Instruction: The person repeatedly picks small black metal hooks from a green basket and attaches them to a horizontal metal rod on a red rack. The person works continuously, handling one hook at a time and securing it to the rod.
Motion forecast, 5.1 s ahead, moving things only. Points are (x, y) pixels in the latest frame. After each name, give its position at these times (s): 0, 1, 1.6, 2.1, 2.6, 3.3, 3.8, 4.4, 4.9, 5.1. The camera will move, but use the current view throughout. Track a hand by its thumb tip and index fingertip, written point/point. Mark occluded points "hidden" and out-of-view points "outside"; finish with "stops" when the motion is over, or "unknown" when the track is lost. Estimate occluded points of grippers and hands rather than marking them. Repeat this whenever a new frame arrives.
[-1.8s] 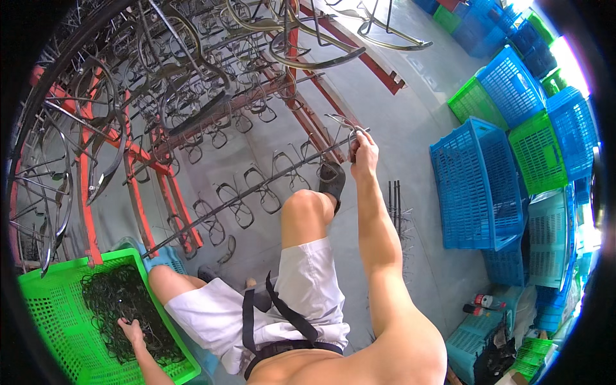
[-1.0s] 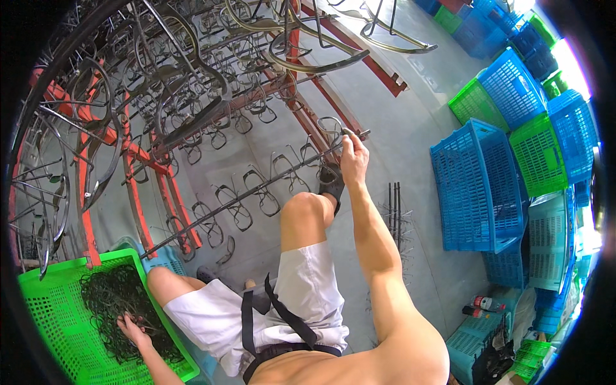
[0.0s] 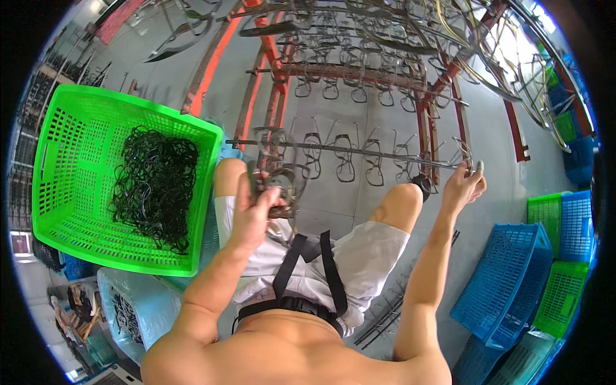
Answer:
bunch of black eyeglass frames: (277, 178) (282, 193) (312, 195) (313, 195) (309, 187) (317, 176) (303, 171) (298, 176) stops
black eyeglass frame: hidden (418, 185) (434, 159) (427, 154) (430, 153) stops
black eyeglass frame: hidden hidden hidden hidden hidden hidden (416, 152) (403, 144) (394, 147) (395, 147)
left hand: (274, 189)/(263, 174) (276, 197)/(263, 185) (301, 193)/(297, 180) (305, 194)/(300, 181) (300, 183)/(295, 172) (313, 179)/(302, 169) (298, 176)/(290, 168) (296, 188)/(288, 171) (297, 191)/(289, 165) (302, 193)/(295, 167)
right hand: (463, 165)/(469, 165) (425, 186)/(418, 182) (444, 164)/(441, 160) (435, 158)/(428, 158) (440, 157)/(435, 153) (347, 201)/(341, 195) (424, 162)/(418, 157) (413, 150)/(406, 147) (402, 148)/(399, 147) (406, 147)/(399, 148)

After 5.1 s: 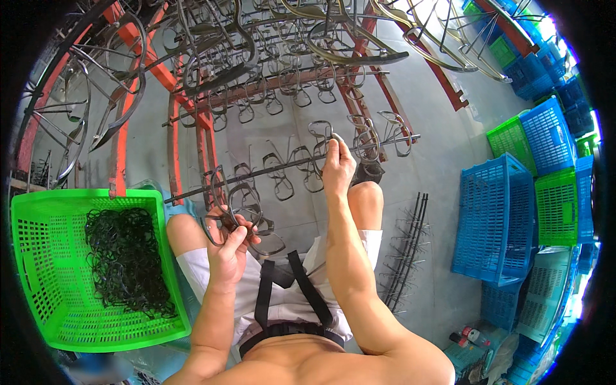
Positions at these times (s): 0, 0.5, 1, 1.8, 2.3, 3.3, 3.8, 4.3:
bunch of black eyeglass frames: (231, 212) (238, 218) (207, 214) (221, 235) (212, 241) (209, 239) (211, 241) hidden
black eyeglass frame: hidden hidden (291, 196) (291, 148) (282, 153) stops
black eyeglass frame: hidden hidden hidden hidden hidden hidden (261, 171) (255, 160)
left hand: (241, 229)/(227, 207) (243, 222)/(228, 208) (211, 222)/(198, 213) (221, 233)/(222, 226) (215, 236)/(213, 234) (212, 230)/(215, 225) (208, 231)/(218, 224) (213, 245)/(212, 236)
right hand: (333, 141)/(327, 143) (277, 202)/(278, 180) (296, 196)/(289, 193) (303, 148)/(295, 152) (291, 150)/(291, 151) (293, 169)/(308, 155) (275, 179)/(274, 171) (267, 159)/(260, 160)

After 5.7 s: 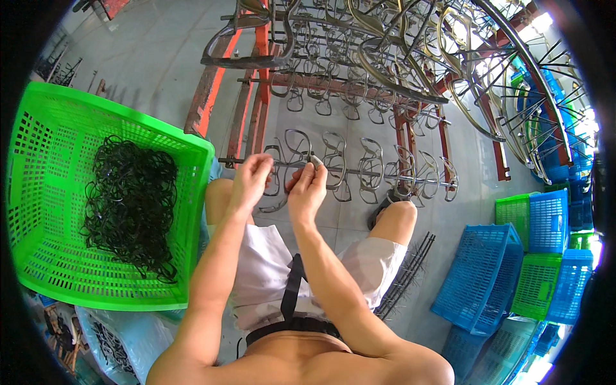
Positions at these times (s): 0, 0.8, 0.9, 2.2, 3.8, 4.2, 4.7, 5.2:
black metal rod with wire prongs: (342, 170) (342, 170) (342, 170) (350, 172) (337, 155) (349, 141) (335, 124) (336, 122)
left hand: (268, 160)/(269, 159) (272, 157)/(278, 160) (272, 157)/(277, 161) (247, 166)/(246, 158) (184, 210)/(185, 212) (201, 223)/(197, 220) (166, 230)/(155, 223) (310, 210)/(301, 204)
right hand: (308, 166)/(306, 167) (300, 159)/(294, 162) (297, 158)/(292, 160) (446, 201)/(453, 189) (384, 187)/(390, 188) (392, 155)/(392, 153) (383, 128)/(382, 124) (388, 263)/(391, 263)

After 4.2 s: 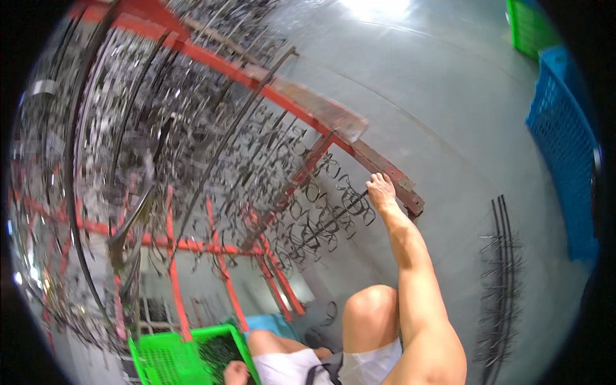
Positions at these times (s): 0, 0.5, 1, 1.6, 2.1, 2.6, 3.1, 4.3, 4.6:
black metal rod with wire prongs: (327, 225) (316, 219) stops
black metal rod with wire prongs: hidden hidden (509, 281) (509, 281) (521, 260) (551, 279) (337, 296) (329, 256) (325, 261)
left hand: (241, 368)/(241, 367) (237, 376)/(234, 374) (281, 337)/(277, 335) (289, 323)/(285, 327) (294, 321)/(293, 324) (378, 309)/(381, 294) (253, 290)/(261, 294) (256, 374)/(259, 374) (262, 378)/(265, 378)
right hand: (370, 189)/(369, 188) (347, 175)/(345, 171) (448, 299)/(453, 295) (490, 360)/(494, 364) (510, 340)/(508, 350) unknown

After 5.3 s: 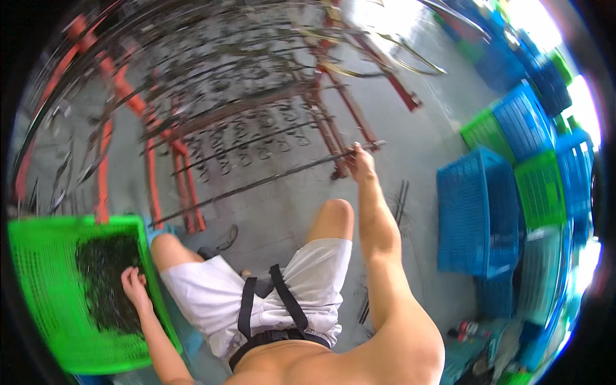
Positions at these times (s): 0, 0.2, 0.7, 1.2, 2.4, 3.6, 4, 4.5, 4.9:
bunch of black eyeglass frames: hidden hidden hidden hidden (97, 258) (118, 277) (116, 288) (116, 280) (119, 266)
black eyeglass frame: hidden hidden hidden hidden hidden hidden (135, 283) (145, 248) (369, 157)
left hand: (132, 273)/(131, 271) (137, 271)/(139, 271) (119, 254)/(115, 257) (106, 245)/(103, 264) (110, 244)/(100, 261) (122, 289)/(114, 292) (123, 293)/(121, 289) (130, 289)/(127, 290) (126, 282)/(124, 279)
right hand: (354, 143)/(348, 150) (360, 155)/(356, 158) (295, 234)/(297, 226) (270, 260)/(273, 256) (251, 256)/(257, 253) (136, 290)/(143, 289) (130, 278)/(139, 278) (149, 245)/(151, 239) (377, 164)/(374, 165)

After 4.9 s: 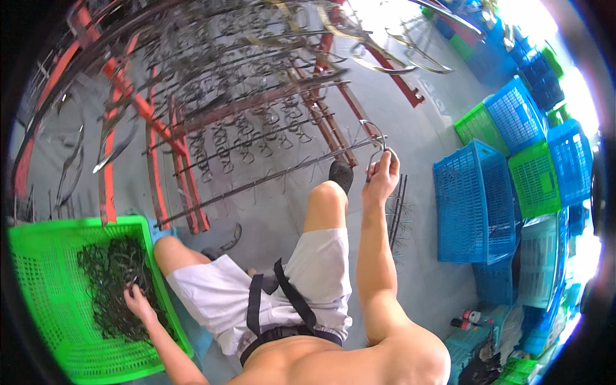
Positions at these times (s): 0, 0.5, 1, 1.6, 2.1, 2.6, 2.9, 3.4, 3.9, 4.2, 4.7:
black eyeglass frame: (375, 146) (359, 136) (357, 133) (350, 137) (348, 138) (352, 135) (357, 134) stops
black eyeglass frame: hidden hidden hidden hidden hidden hidden hidden (141, 266) (338, 140) (329, 139) (329, 141)
left hand: (134, 286)/(131, 283) (121, 285)/(124, 283) (121, 279)/(124, 278) (122, 278)/(125, 277) (121, 280)/(124, 278) (116, 290)/(119, 287) (122, 285)/(124, 283) (127, 287)/(129, 285) (109, 282)/(112, 282) (113, 284)/(109, 283) (114, 281)/(114, 282)
right hand: (384, 152)/(380, 153) (371, 134)/(367, 134) (370, 135)/(367, 134) (360, 134)/(355, 131) (357, 133)/(353, 131) (365, 128)/(360, 128) (282, 169)/(284, 162) (149, 262)/(144, 253) (348, 143)/(344, 143) (338, 134)/(333, 135) (340, 137)/(334, 138)

